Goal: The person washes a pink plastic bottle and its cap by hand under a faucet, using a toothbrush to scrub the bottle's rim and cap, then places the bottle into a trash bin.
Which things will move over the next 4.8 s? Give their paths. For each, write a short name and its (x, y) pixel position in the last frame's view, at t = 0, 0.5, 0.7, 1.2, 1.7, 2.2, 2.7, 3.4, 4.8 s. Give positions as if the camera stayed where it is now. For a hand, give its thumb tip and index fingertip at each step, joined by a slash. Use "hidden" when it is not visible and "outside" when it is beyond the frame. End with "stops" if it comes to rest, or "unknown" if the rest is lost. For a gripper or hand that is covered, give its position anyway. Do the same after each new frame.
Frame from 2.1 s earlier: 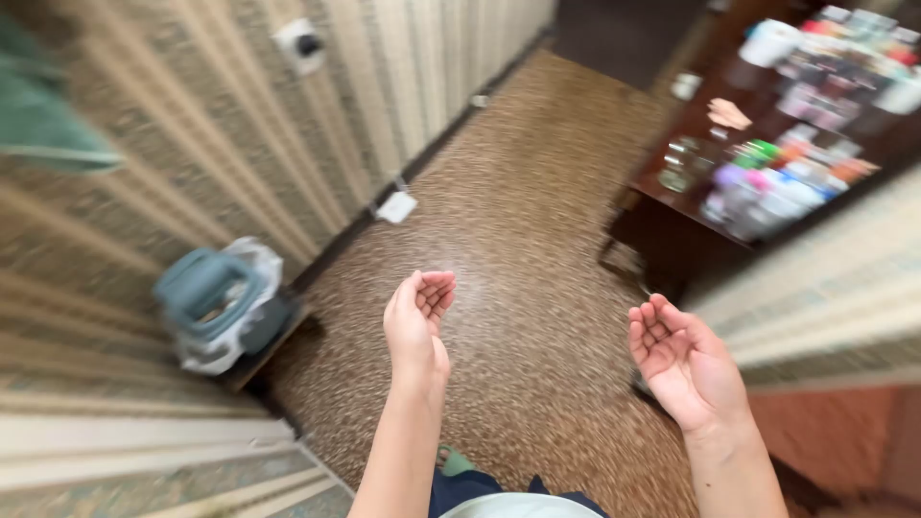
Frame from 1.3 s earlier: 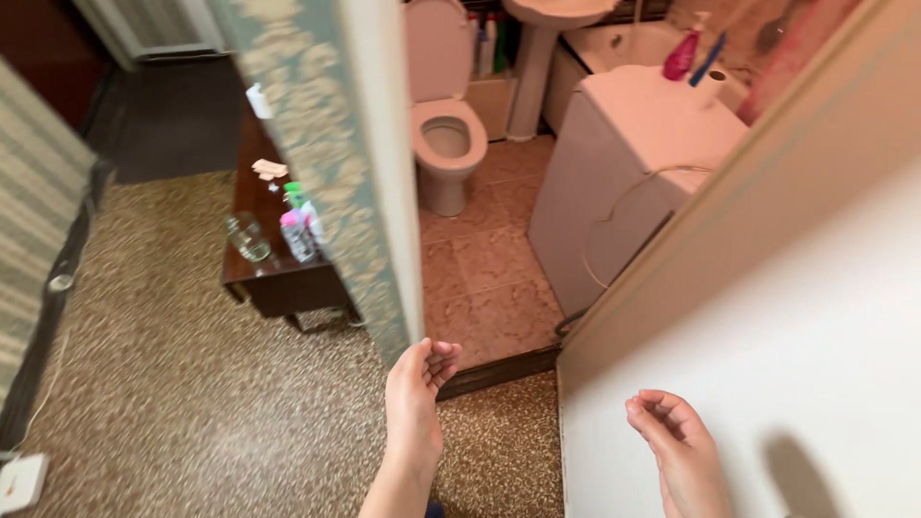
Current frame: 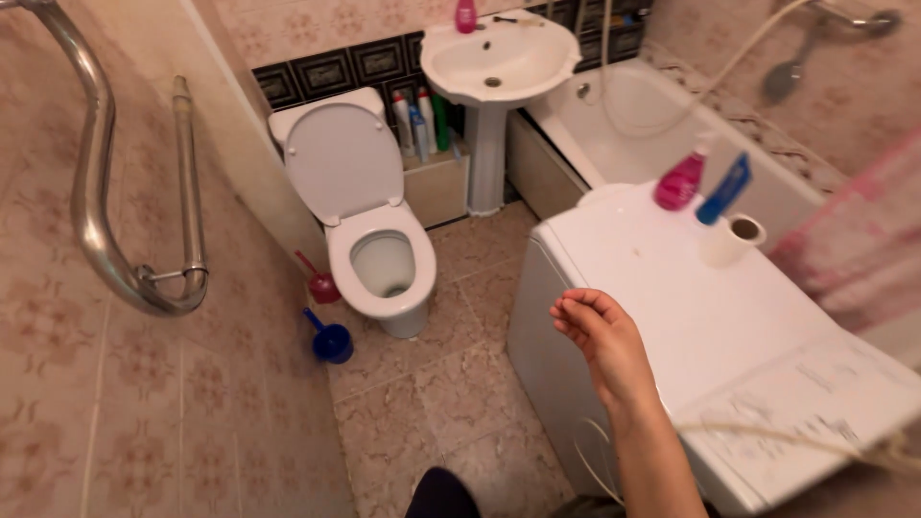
right hand: (571, 301)/(565, 296) (522, 116)/(519, 116) (530, 67)/(527, 68) (566, 13)/(566, 14) (542, 27)/(539, 32) outside outside outside (515, 24)/(513, 24)

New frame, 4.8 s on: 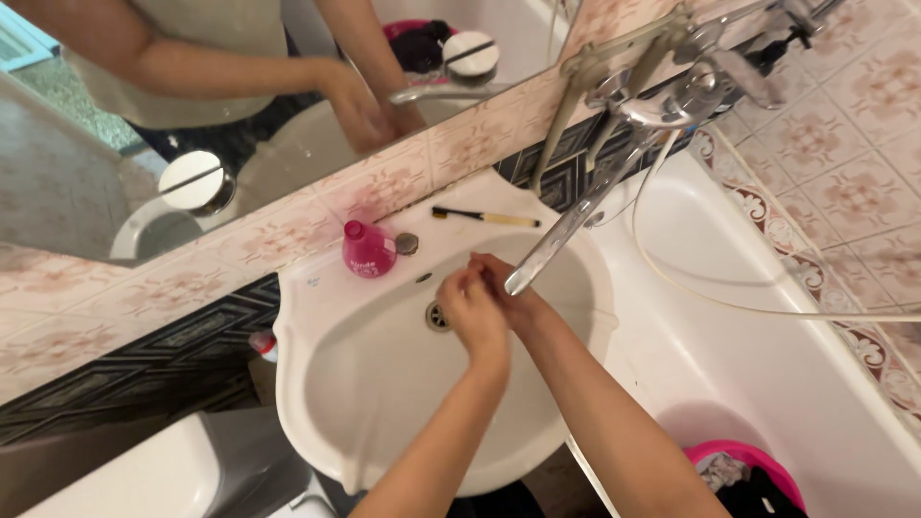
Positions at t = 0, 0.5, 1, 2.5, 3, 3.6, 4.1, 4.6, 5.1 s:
pink plastic bottle: (367, 250) (367, 250) (367, 250) (392, 375) (382, 387) (405, 398) (401, 401) (398, 396) (409, 393)
left hand: (471, 271)/(468, 268) (531, 276)/(539, 277) (514, 314)/(513, 314) (410, 379)/(367, 359) (400, 394)/(358, 373) (422, 408)/(380, 383) (417, 411)/(375, 386) (414, 407)/(373, 383) (426, 403)/(385, 376)
right hand: (480, 263)/(477, 269) (535, 289)/(518, 288) (532, 295)/(520, 296) (425, 211)/(400, 197) (501, 297)/(490, 293) (517, 298)/(511, 290) (361, 219)/(339, 214) (515, 291)/(508, 288) (513, 301)/(507, 298)

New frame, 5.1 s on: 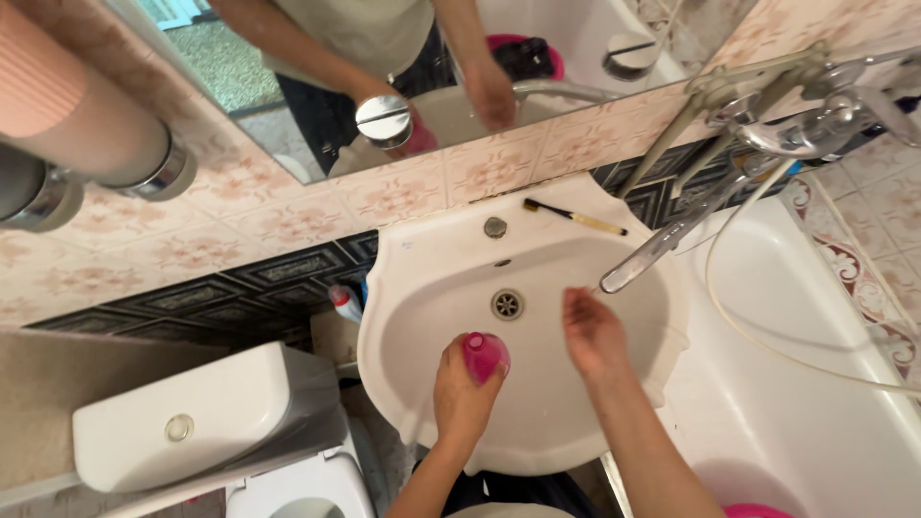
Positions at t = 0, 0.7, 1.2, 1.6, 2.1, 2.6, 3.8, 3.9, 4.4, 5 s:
pink plastic bottle: (484, 355) (467, 356) (475, 356) (474, 359) (457, 350) (442, 373) (342, 422) (328, 431) (312, 438) (384, 391)
left hand: (502, 366)/(467, 334) (486, 366)/(454, 336) (493, 365)/(461, 335) (491, 369)/(459, 339) (473, 360)/(436, 330) (456, 384)/(421, 352) (374, 426)/(302, 414) (361, 437)/(288, 427) (339, 443)/(270, 428) (405, 404)/(350, 373)
right hand: (587, 299)/(582, 295) (600, 295)/(591, 290) (612, 284)/(608, 276) (608, 274)/(586, 267) (594, 286)/(588, 280) (441, 281)/(426, 286) (466, 275)/(452, 276) (434, 299)/(420, 304) (523, 317)/(510, 325) (587, 294)/(585, 290)

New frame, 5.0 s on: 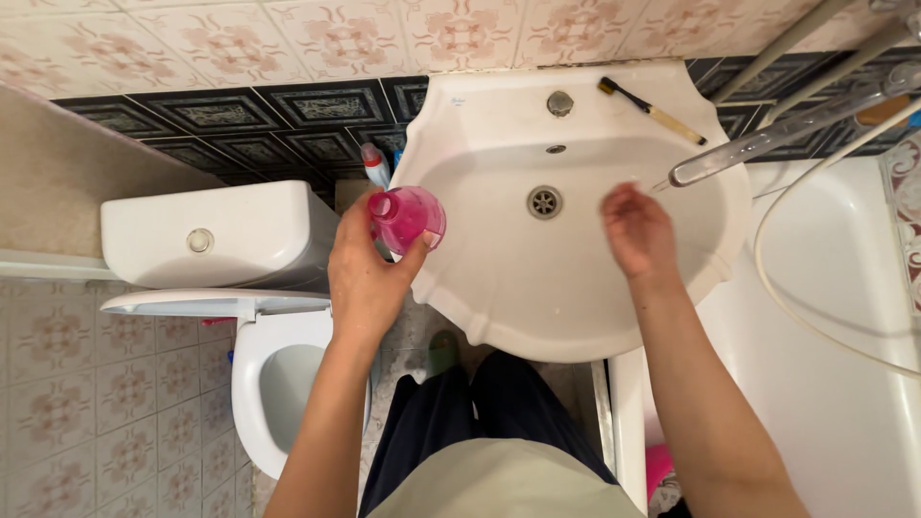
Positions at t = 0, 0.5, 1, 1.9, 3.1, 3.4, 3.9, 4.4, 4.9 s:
pink plastic bottle: (409, 219) (411, 247) (426, 235) (471, 238) (490, 229) (490, 226) (484, 222) (497, 213) (484, 215)
left hand: (427, 237)/(377, 192) (432, 265)/(380, 220) (447, 252)/(397, 207) (490, 253)/(447, 213) (509, 245)/(467, 202) (508, 239)/(467, 197) (502, 236)/(459, 196) (515, 228)/(476, 186) (503, 227)/(461, 188)
right hand: (637, 192)/(636, 187) (492, 275)/(486, 291) (642, 180)/(627, 182) (539, 273)/(527, 291) (621, 242)/(608, 244) (682, 264)/(666, 277) (668, 186)/(652, 185) (699, 174)/(684, 164) (730, 203)/(715, 212)

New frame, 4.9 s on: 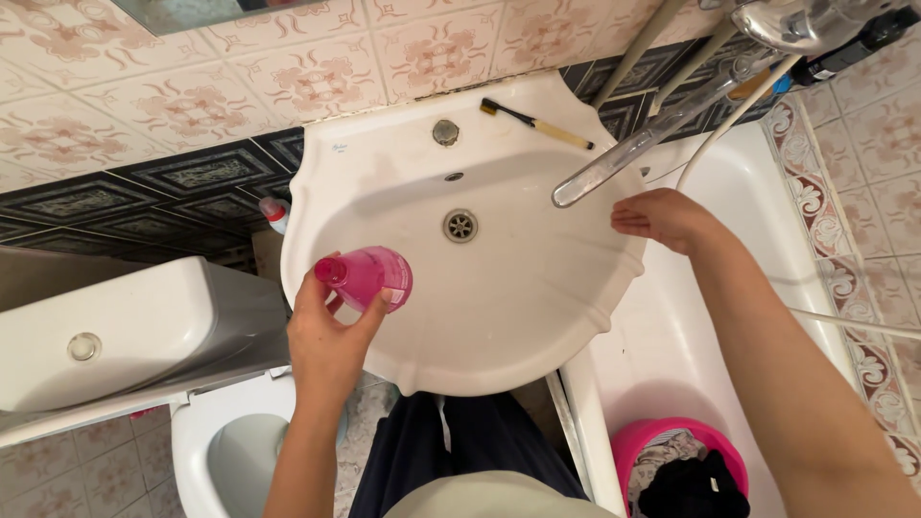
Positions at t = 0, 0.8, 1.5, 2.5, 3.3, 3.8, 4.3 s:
pink plastic bottle: (368, 279) (380, 275) (354, 278) (352, 275) (370, 271) (413, 255) (429, 237)
black and cream toothbrush: (537, 124) (537, 124) (547, 131) (538, 217) (569, 220) (595, 269) (719, 228)
left hand: (389, 290)/(339, 255) (399, 286)/(350, 254) (377, 290)/(317, 259) (372, 287)/(316, 251) (389, 287)/(337, 247) (429, 271)/(383, 227) (446, 255)/(400, 209)
right hand: (630, 200)/(620, 209) (596, 195)/(586, 202) (569, 156)/(571, 141) (543, 199)/(538, 202) (583, 211)/(583, 208) (576, 283)/(581, 268) (753, 211)/(742, 211)

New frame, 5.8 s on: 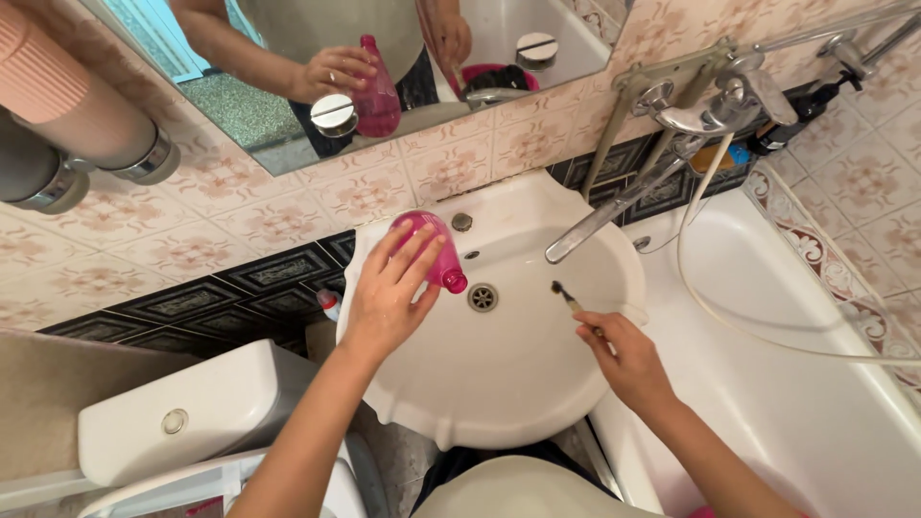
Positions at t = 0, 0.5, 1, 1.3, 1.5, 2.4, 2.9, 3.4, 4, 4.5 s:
pink plastic bottle: (426, 249) (401, 195) (408, 212) (423, 288) (433, 305) (439, 306) (389, 258) (358, 205) (343, 189) (345, 184)
black and cream toothbrush: (578, 311) (531, 315) (521, 299) (481, 288) (464, 280) (447, 248) (480, 294) (485, 315) (470, 292) (473, 294)
left hand: (433, 283)/(440, 239) (411, 233)/(445, 207) (418, 256)/(455, 230) (428, 320)/(457, 303) (434, 339)/(463, 322) (415, 302)/(433, 304) (390, 256)/(380, 248) (367, 202)/(334, 193) (365, 193)/(314, 173) (374, 196)/(316, 162)
right hand: (580, 333)/(579, 317) (581, 316)/(563, 316) (548, 335)/(530, 321) (502, 286)/(488, 301) (473, 276)/(465, 285) (454, 279)/(446, 286) (498, 299)/(487, 310) (511, 325)/(493, 335) (496, 300)/(478, 311) (496, 300)/(480, 312)

